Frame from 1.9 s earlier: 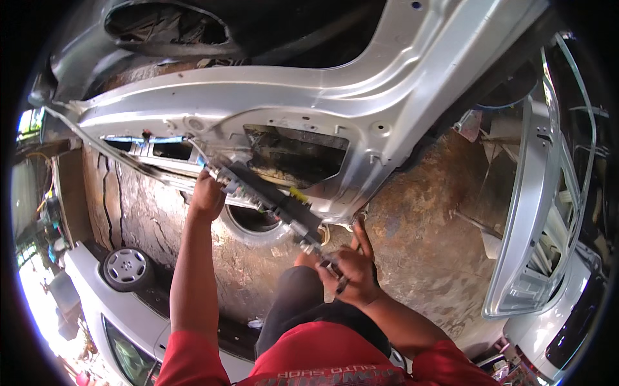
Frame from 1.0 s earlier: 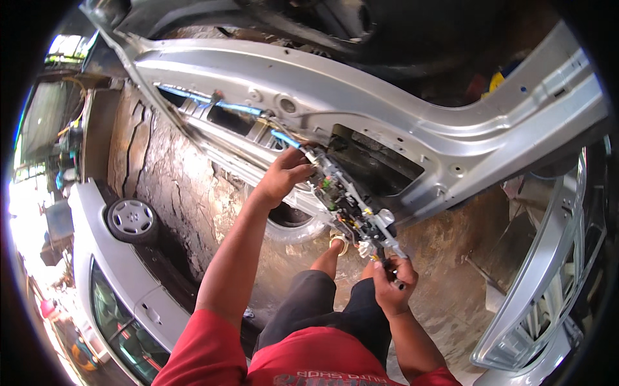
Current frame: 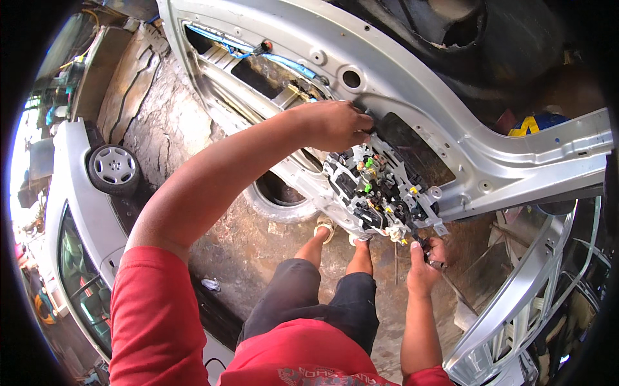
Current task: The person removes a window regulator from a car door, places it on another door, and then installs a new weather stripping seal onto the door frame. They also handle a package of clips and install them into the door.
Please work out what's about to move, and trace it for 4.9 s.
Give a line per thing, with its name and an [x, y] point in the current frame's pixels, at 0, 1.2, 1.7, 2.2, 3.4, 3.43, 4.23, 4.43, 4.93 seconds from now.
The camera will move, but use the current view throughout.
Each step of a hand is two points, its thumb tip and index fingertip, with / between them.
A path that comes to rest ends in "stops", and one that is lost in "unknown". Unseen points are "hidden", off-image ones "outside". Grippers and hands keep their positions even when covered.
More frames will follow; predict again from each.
window regulator assembly: [380, 188] [397, 186] [390, 190] [395, 196] [427, 199] [426, 200] [425, 204] [418, 200] [422, 209]
T-handle socket wrench: [427, 259] [430, 254] [427, 253] [434, 258] [483, 276] [483, 277] [471, 273] [464, 269] [493, 285]
left hand: [367, 139]/[357, 131] [369, 148]/[362, 124] [363, 150]/[351, 133] [359, 151]/[360, 136] [399, 159]/[394, 150] [400, 159]/[393, 151] [395, 144]/[390, 145] [373, 132]/[367, 134] [386, 155]/[393, 134]
right hand: [416, 244]/[421, 244] [430, 236]/[433, 235] [427, 234]/[431, 233] [428, 237]/[431, 240] [458, 250]/[467, 254] [457, 251]/[465, 254] [443, 245]/[450, 251] [438, 241]/[446, 247] [462, 252]/[469, 258]

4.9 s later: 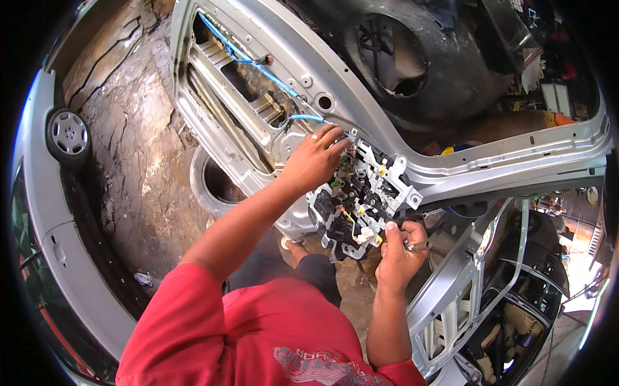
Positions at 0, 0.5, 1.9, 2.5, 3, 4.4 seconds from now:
window regulator assembly: [362, 196] [360, 195] [362, 194] [361, 197] [360, 197] [359, 208]
T-handle socket wrench: [416, 247] [425, 239] [426, 237] [425, 232] [417, 239] [385, 273]
left hand: [339, 159]/[346, 145] [343, 152]/[343, 146] [339, 158]/[351, 149] [340, 157]/[345, 154] [346, 155]/[345, 148] [300, 154]/[302, 141]
right hand: [391, 224]/[396, 229] [401, 216]/[406, 222] [404, 214]/[410, 218] [400, 212]/[406, 215] [392, 219]/[396, 224] [376, 247]/[382, 254]

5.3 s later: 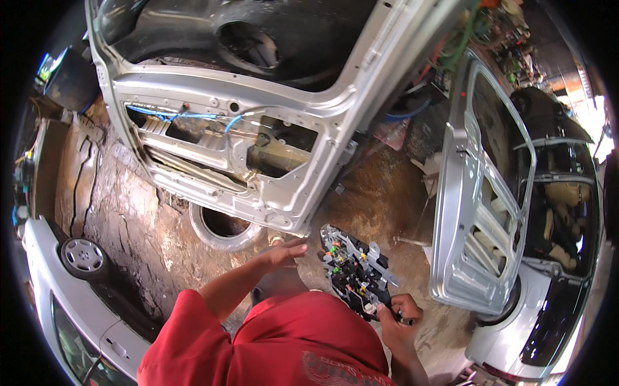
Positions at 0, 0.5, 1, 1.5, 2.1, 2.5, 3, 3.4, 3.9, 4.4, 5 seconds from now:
window regulator assembly: [356, 272] [416, 354] outside [485, 373] [507, 358] [519, 340] [533, 319] [518, 308] [529, 300] [529, 263] [518, 233]
T-handle socket wrench: [402, 320] outside outside outside outside [517, 362] [531, 337] [539, 322] [538, 305] [537, 264] [527, 247]
left hand: [304, 247]/[306, 245] [398, 327]/[393, 324] [452, 367]/[443, 364] [486, 350]/[481, 351] [501, 340]/[499, 332] [505, 325]/[504, 324] [523, 303]/[523, 303] [518, 305]/[518, 304] [517, 304]/[513, 295] [522, 256]/[516, 258] [513, 217]/[504, 220]
right hand: [381, 305]/[389, 308] [426, 385]/[430, 382] outside outside outside [510, 372]/[514, 364] [529, 344]/[532, 335] [537, 329]/[539, 319] [540, 310]/[536, 305] [538, 262]/[533, 264] [523, 236]/[525, 238]

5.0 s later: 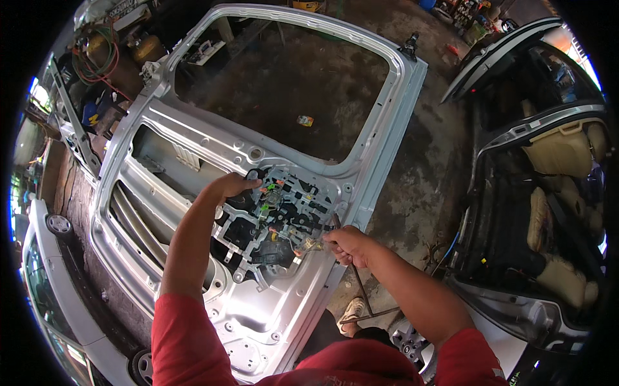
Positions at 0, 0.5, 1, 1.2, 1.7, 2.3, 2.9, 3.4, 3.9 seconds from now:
T-handle socket wrench: [354, 270] [356, 269] [356, 273] [354, 267] [355, 265] [353, 246] [411, 304] [417, 329] [408, 360]
left hand: [262, 183]/[250, 193] [268, 184]/[256, 189] [267, 186]/[254, 192] [267, 185]/[255, 191] [267, 184]/[250, 187] [261, 184]/[242, 182] [212, 234]/[202, 228] [240, 313]/[232, 307] outside/[285, 381]
right hand: [325, 236]/[336, 242] [326, 234]/[337, 240] [325, 235]/[334, 244] [327, 231]/[334, 241] [326, 234]/[334, 245] [336, 238]/[342, 244] [390, 292]/[392, 295] [403, 320]/[397, 323] [388, 352]/[387, 354]

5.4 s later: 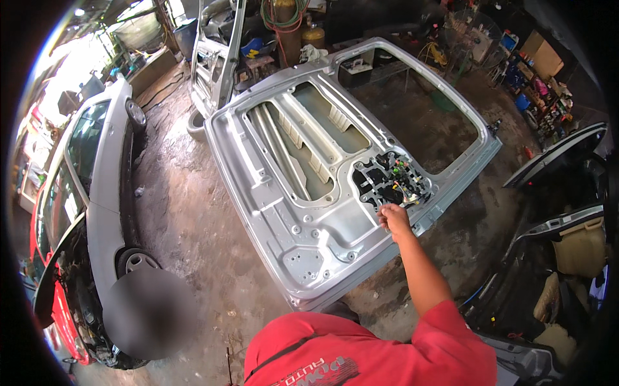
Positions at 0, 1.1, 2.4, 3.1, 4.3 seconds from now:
T-handle socket wrench: [229, 367] [252, 384] [252, 374] [258, 370] outside
left hand: [233, 378]/[231, 378] outside [258, 384]/outside [263, 377]/[262, 378] outside
right hand: [382, 211]/[379, 211] [362, 201]/[365, 199] [360, 198]/[368, 201] [407, 217]/[408, 218] [422, 183]/[423, 181]

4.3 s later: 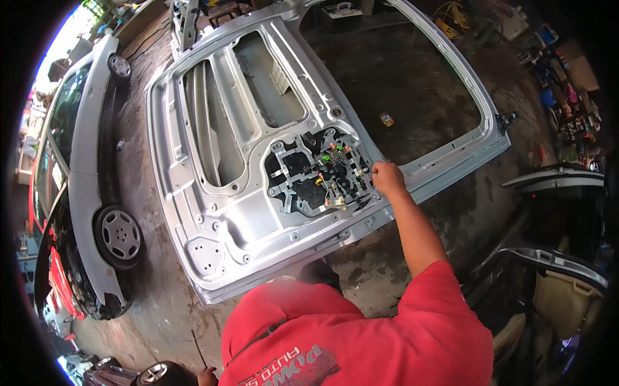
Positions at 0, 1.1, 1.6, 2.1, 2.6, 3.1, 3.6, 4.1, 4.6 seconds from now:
T-handle socket wrench: [201, 357] [229, 362] [220, 362] [196, 348] [144, 291] [109, 231] [92, 182] [98, 127] [122, 85]
left hand: [215, 362]/[218, 363] [234, 368]/[238, 369] [225, 368]/[229, 369] [200, 350]/[200, 347] [147, 307]/[149, 305] [102, 247]/[104, 249] [91, 188]/[92, 191] [96, 132]/[94, 135] [116, 87]/[116, 89]
right hand: [375, 173]/[377, 170] [357, 180]/[370, 184] [248, 269]/[263, 265] [173, 235]/[183, 231] [117, 210]/[123, 205] [146, 204]/[155, 204] [144, 144]/[150, 144] [132, 115]/[138, 116] [148, 96]/[157, 97]

